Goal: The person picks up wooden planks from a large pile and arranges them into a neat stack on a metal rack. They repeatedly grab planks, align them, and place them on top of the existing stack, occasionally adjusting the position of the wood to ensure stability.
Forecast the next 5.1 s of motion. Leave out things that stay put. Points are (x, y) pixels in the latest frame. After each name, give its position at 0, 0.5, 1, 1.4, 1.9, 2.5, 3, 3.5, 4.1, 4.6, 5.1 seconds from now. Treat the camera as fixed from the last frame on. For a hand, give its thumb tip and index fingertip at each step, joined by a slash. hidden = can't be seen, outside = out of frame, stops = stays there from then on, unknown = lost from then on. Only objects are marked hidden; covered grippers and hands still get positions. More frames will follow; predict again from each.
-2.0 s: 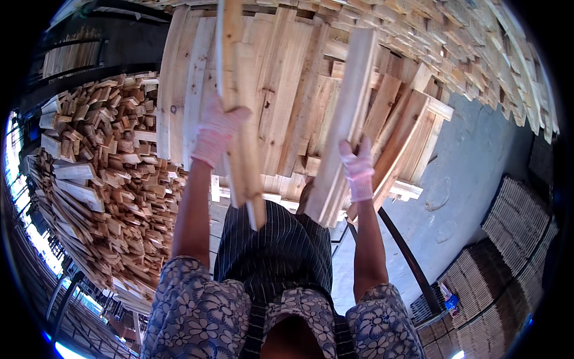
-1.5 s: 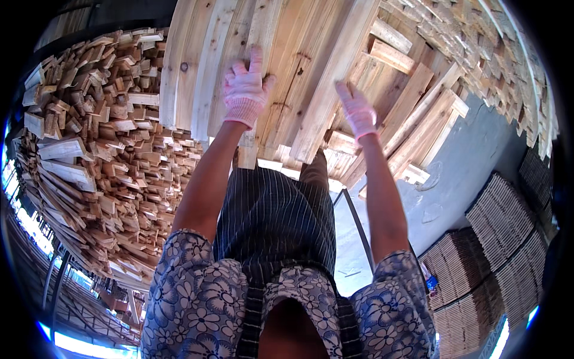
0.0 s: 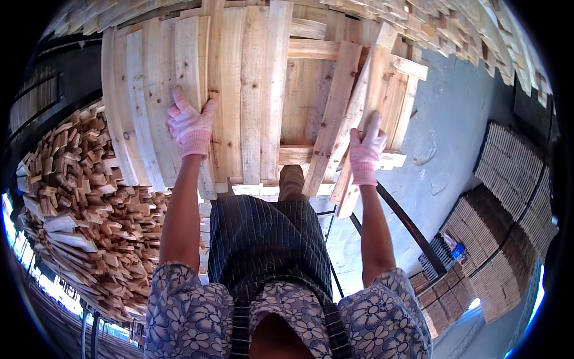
small bunch of wooden planks: (193, 101) (198, 97) (197, 94) (201, 103) (211, 210) (203, 201) (179, 193) (181, 171) (193, 162) (194, 165) (169, 167)
reddish wooden plank: (366, 126) (313, 87) (295, 99) (295, 99) hidden hidden hidden hidden hidden hidden hidden
narrow pale plank: (355, 103) (355, 103) (366, 104) (295, 86) (295, 86) (295, 86) (295, 86) (295, 86) (295, 86) (295, 86) hidden
flat pale plank: hidden (369, 145) (369, 145) (368, 146) (237, 106) (153, 38) (161, 27) (166, 27) stops
narrow brown plank: hidden hidden hidden hidden hidden (265, 189) (265, 189) (265, 189) (265, 189) (318, 98) (303, 117)
left hand: (212, 105)/(172, 92) (214, 108)/(179, 103) (211, 102)/(177, 96) (216, 103)/(183, 99) (211, 202)/(217, 193) (219, 199)/(222, 191) (203, 185)/(208, 179) (197, 144)/(195, 164) (189, 150)/(183, 147) (200, 170)/(185, 150) (212, 155)/(204, 141)
right hand: (349, 129)/(374, 111) (296, 92)/(316, 73) (360, 83)/(387, 68) (355, 138)/(381, 125) (255, 105)/(234, 87) (188, 41)/(165, 24) (171, 35)/(152, 22) (183, 116)/(165, 95) (247, 157)/(238, 145) (317, 94)/(336, 72) (254, 68)/(252, 46)

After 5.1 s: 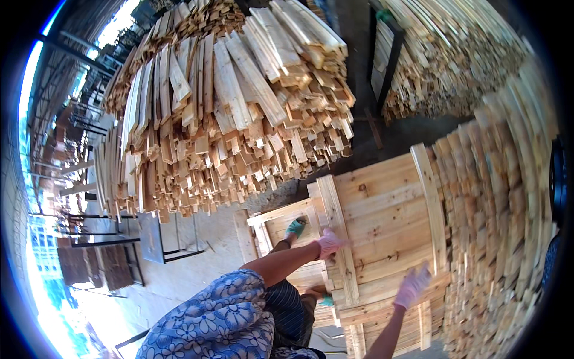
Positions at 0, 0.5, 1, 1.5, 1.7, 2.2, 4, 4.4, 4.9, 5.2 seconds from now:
bundle of mixed planks: (265, 49) (276, 46) (250, 50) (245, 85) (262, 142) (350, 201) (391, 309) (381, 319) (384, 333) (381, 312)
left hand: (345, 258)/(344, 242) (301, 58)/(278, 57) (237, 55)/(242, 58) (229, 124)/(242, 117) (235, 186)/(241, 175) (313, 238)/(319, 211) (367, 328)/(382, 305) (361, 334)/(375, 315) (352, 340)/(368, 329) (362, 314)/(378, 304)
right hand: (412, 272)/(424, 265) (319, 59)/(318, 69) (255, 60)/(269, 65) (255, 87)/(282, 81) (287, 136)/(289, 140) (330, 234)/(360, 227) (377, 327)/(401, 334) (383, 341)/(397, 348) (378, 344)/(394, 345) (378, 323)/(396, 324)

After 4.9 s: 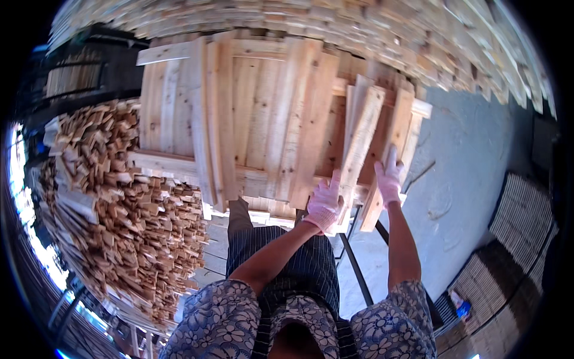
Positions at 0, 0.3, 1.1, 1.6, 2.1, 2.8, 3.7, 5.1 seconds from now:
bundle of mixed planks: (359, 153) (326, 144) (338, 137) stops
bundle of pale planks: hidden hidden hidden hidden hidden (72, 200) (58, 190) (99, 199)
left hand: (337, 197)/(333, 172) (283, 181)/(272, 158) (217, 137)/(190, 117) (319, 175)/(294, 133) (342, 205)/(342, 183) (130, 225)/(133, 228) (79, 173)/(81, 182) (117, 213)/(121, 200)
right hand: (374, 164)/(389, 146) (340, 153)/(356, 132) (359, 164)/(376, 143) (358, 149)/(373, 130) (376, 132)/(394, 118) (382, 124)/(387, 112) (73, 169)/(85, 147) (107, 192)/(118, 168)

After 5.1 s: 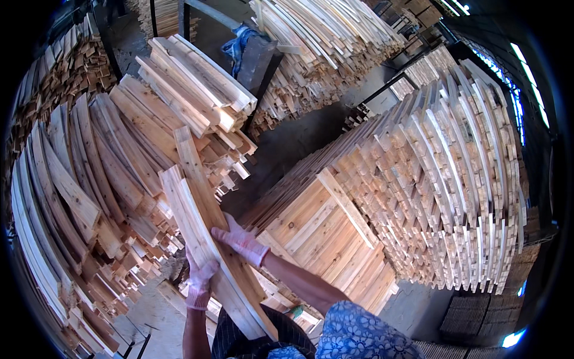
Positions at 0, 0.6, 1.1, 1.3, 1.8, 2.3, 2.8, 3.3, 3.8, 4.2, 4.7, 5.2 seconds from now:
bundle of pale planks: (215, 238) (330, 253) (331, 263) (331, 265) (340, 268) (330, 237) (341, 257) (357, 283) (370, 301) (360, 299) (322, 258) (327, 237)
yellowish wooden plank: hidden hidden hidden hidden hidden (340, 262) (337, 265) (378, 312) (380, 303) hidden hidden hidden
left hand: (215, 266)/(194, 244) (328, 260)/(314, 235) (305, 265)/(308, 240) (307, 264)/(309, 239) (320, 270)/(316, 243) (299, 249)/(305, 219) (321, 270)/(308, 243) (341, 297)/(334, 281) (359, 315)/(347, 299) (345, 314)/(342, 296) (308, 254)/(299, 233) (304, 244)/(305, 220)
right hand: (213, 232)/(220, 216) (331, 254)/(333, 256) (356, 318)/(360, 317) (366, 316)/(369, 314) (364, 312)/(375, 309) (324, 265)/(339, 255) (323, 266)/(337, 254) (369, 318)/(378, 310) (364, 299)/(373, 294) (383, 308)/(388, 304) (375, 298)/(378, 294) (317, 270)/(333, 260)

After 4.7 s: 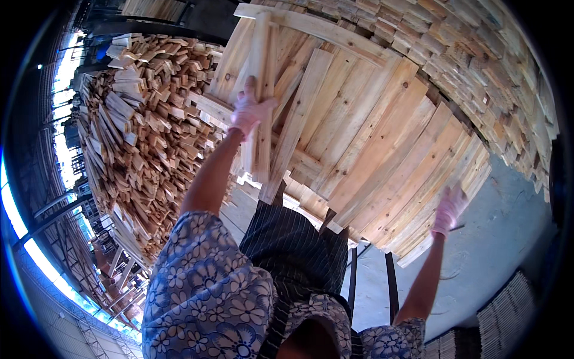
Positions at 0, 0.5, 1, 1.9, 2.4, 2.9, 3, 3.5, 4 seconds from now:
bundle of pale planks: (258, 99) (231, 70) (251, 60) (314, 235) (354, 230) (367, 232) (361, 231) (377, 214) (353, 200)
light tan plank: (298, 121) (299, 128) (291, 118) (442, 128) (447, 129) (445, 124) stops
left hand: (268, 100)/(246, 79) (246, 89)/(237, 62) (261, 81)/(256, 58) (309, 237)/(313, 234) (351, 232)/(357, 232) (364, 234)/(369, 235) (361, 237)/(367, 238) (316, 213)/(320, 194) (271, 135)/(274, 128)
right hand: (444, 188)/(454, 181) (287, 119)/(319, 102) (281, 116)/(309, 96) (448, 138)/(428, 109) (449, 144)/(437, 114) (458, 207)/(468, 205) (446, 210)/(459, 203) (393, 236)/(384, 220) (386, 233)/(381, 215)

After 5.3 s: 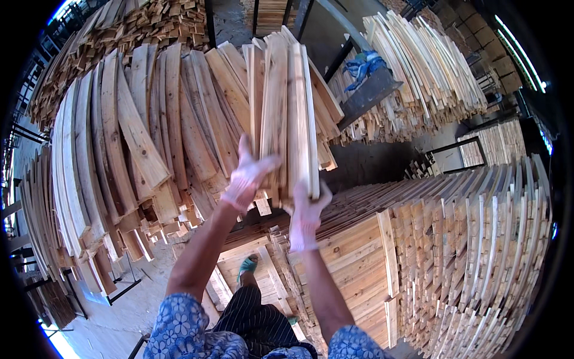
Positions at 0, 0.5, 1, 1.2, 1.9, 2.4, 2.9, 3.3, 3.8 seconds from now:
bundle of wide planks: (283, 121) (286, 146) (293, 251) (339, 290) (364, 333) (372, 328) stops
left hand: (278, 157)/(245, 139) (254, 175)/(263, 171) (259, 260)/(264, 248) (314, 292)/(315, 280) (345, 327)/(348, 310) (331, 259)/(343, 237) (326, 258)/(343, 245) (330, 256)/(343, 243) (326, 246)/(328, 232)
right hand: (300, 183)/(316, 181) (305, 178)/(312, 171) (314, 273)/(317, 250) (345, 311)/(349, 298) (360, 346)/(369, 348) (353, 284)/(364, 288) (371, 262)/(389, 258) (376, 258)/(388, 250) (349, 243)/(367, 251)

